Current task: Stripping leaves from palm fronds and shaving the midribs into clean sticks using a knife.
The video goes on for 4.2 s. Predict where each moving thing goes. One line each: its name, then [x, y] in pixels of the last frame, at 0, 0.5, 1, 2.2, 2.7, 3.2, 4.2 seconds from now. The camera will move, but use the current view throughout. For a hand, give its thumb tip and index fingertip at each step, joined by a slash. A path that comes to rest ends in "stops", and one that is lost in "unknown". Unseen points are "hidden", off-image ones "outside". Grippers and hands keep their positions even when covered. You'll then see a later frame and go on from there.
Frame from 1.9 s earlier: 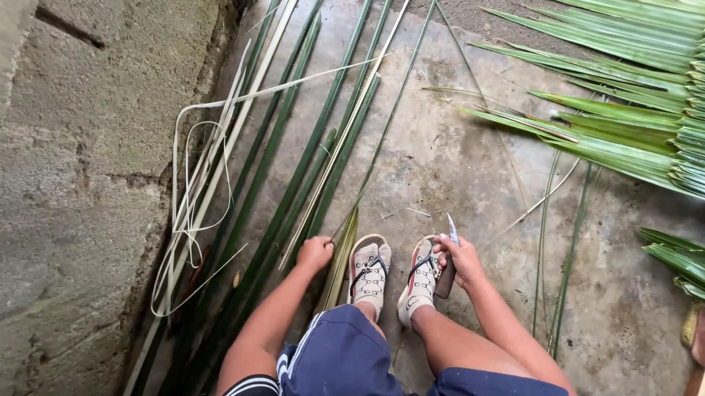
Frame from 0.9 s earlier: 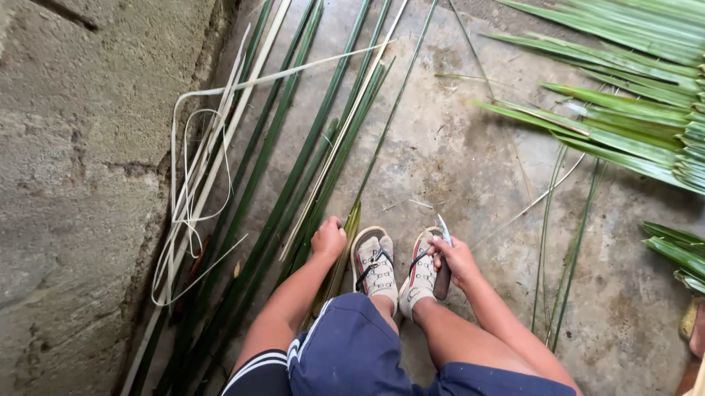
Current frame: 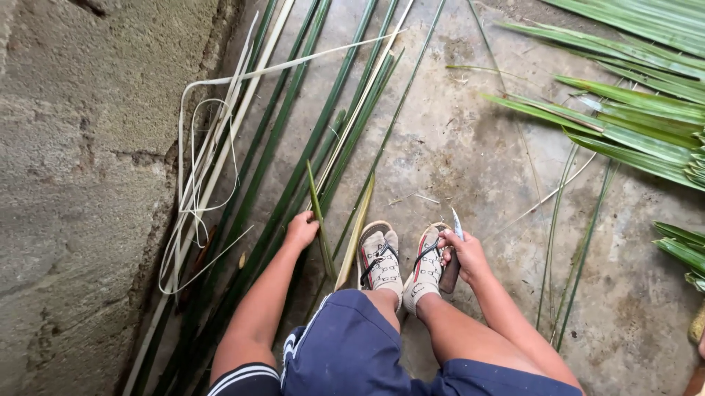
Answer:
wooden-handled knife: [453, 257] [451, 257] [451, 256] [449, 259] [446, 255] [438, 233] [575, 210]
long green-backed palm midrib: [383, 145] [383, 145] [383, 145] [366, 136] [372, 146] [418, 159] [563, 191]
bunch of yellow-green leaf scraps: [319, 220] [313, 255] [329, 251] [218, 163] stops
left hand: [319, 225]/[319, 220] [312, 251]/[313, 249] [326, 271]/[316, 259] [335, 230]/[336, 226] [346, 226]/[348, 209] [376, 228]/[385, 203] [405, 253]/[421, 254]
right hand: [447, 230]/[443, 233] [447, 228]/[442, 232] [447, 228]/[441, 233] [442, 228]/[437, 234] [447, 221]/[435, 225] [429, 202]/[418, 190] [603, 176]/[583, 174]

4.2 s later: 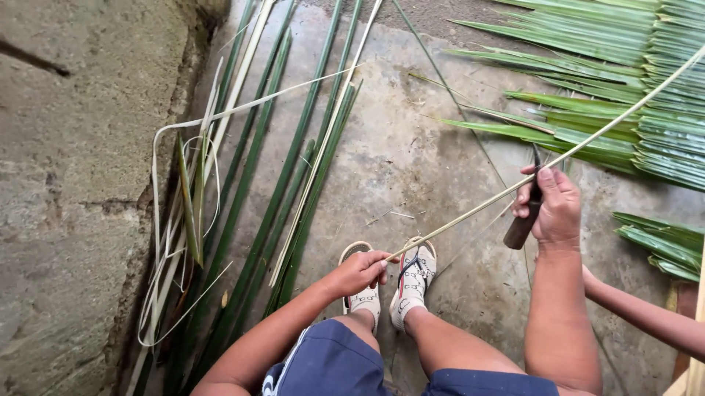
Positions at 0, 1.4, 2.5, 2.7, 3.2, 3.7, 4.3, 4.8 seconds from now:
wooden-handled knife: [529, 204] [449, 261] [491, 215] [496, 212] [482, 228] [516, 207] [474, 207] [414, 236]
long green-backed palm midrib: [515, 187] [499, 158] [511, 159] [514, 158] [521, 162] [510, 174] [459, 178] [422, 172]
thin curly pale shavings: hidden hidden [516, 178] [501, 180] [462, 185] [491, 171] hidden hidden
left hand: [381, 264]/[397, 263] [404, 245]/[412, 252] [353, 276]/[363, 283] [332, 278]/[344, 285] [331, 283]/[343, 290] [289, 312]/[302, 320] [240, 370]/[253, 363] [359, 244]/[370, 244]
right hand: [547, 169]/[530, 170] [436, 225]/[434, 224] [488, 187]/[497, 187] [493, 187]/[499, 188] [474, 196]/[467, 195] [513, 179]/[502, 171] [469, 176]/[457, 171] [401, 206]/[399, 204]

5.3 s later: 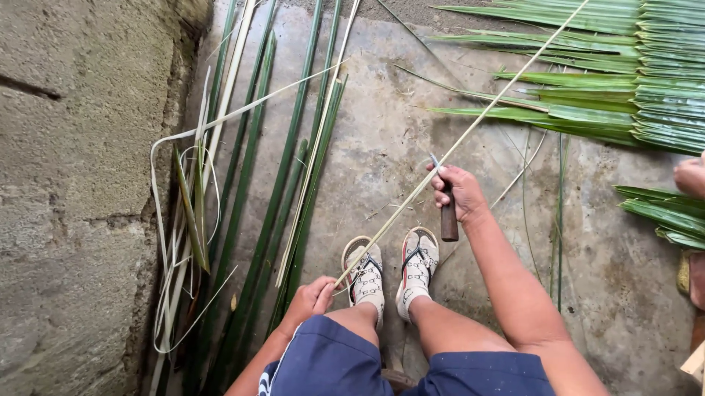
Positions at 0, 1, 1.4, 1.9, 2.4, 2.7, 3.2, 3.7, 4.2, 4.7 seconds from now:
wooden-handled knife: [445, 198] [451, 201] [409, 235] [460, 186] [522, 157] [511, 183] [416, 234] [467, 192] [472, 232] [427, 253]
long green-backed palm midrib: [416, 192] [398, 223] [379, 224] [375, 255] [362, 268] [336, 257] [373, 255] [350, 232] [326, 209] [326, 209]
thin curly pale shavings: hidden [423, 169] [360, 195] [394, 189] [458, 143] [451, 165] [391, 176] [415, 186] [422, 207] [384, 208]
left hand: [332, 287]/[340, 290] [276, 388]/[276, 388] [365, 240]/[372, 233] [360, 273]/[371, 274] [342, 288]/[351, 290] [328, 274]/[337, 271] [365, 271]/[370, 272] [307, 328]/[310, 324] [330, 277]/[317, 253] [378, 235]/[383, 245]
right hand: [439, 172]/[430, 168] [445, 168]/[439, 165] [397, 205]/[394, 202] [455, 153]/[446, 151] [531, 114]/[519, 108] [504, 143]/[509, 131] [401, 207]/[406, 206] [473, 156]/[473, 163] [464, 197]/[466, 199] [402, 222]/[398, 223]

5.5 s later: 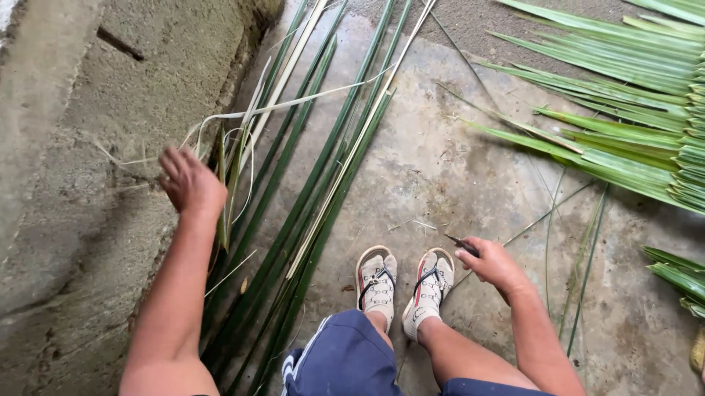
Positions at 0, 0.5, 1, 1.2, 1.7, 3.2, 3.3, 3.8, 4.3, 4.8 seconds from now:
wooden-handled knife: [467, 247] [460, 254] [461, 251] [458, 253] [456, 266] [446, 275] [447, 273] [445, 278] stops
thin curly pale shavings: [132, 161] [242, 226] stops
long pale midrib stick: [358, 136] [358, 136] [357, 133] [353, 133] [365, 110] [548, 164] [547, 158] [541, 163] stops
left hand: [212, 173]/[192, 156] [315, 230]/[311, 223] [304, 248]/[301, 246] [297, 254]/[296, 250] [298, 243]/[296, 237] [304, 232]/[303, 228] [306, 235]/[305, 231] [308, 240]/[304, 240] [306, 239]/[307, 235] [309, 232]/[307, 230]
right hand: [462, 257]/[458, 248] [454, 263]/[450, 256] [454, 256]/[451, 249] [452, 258]/[448, 251] [446, 267]/[442, 260] [438, 252]/[440, 249] stops

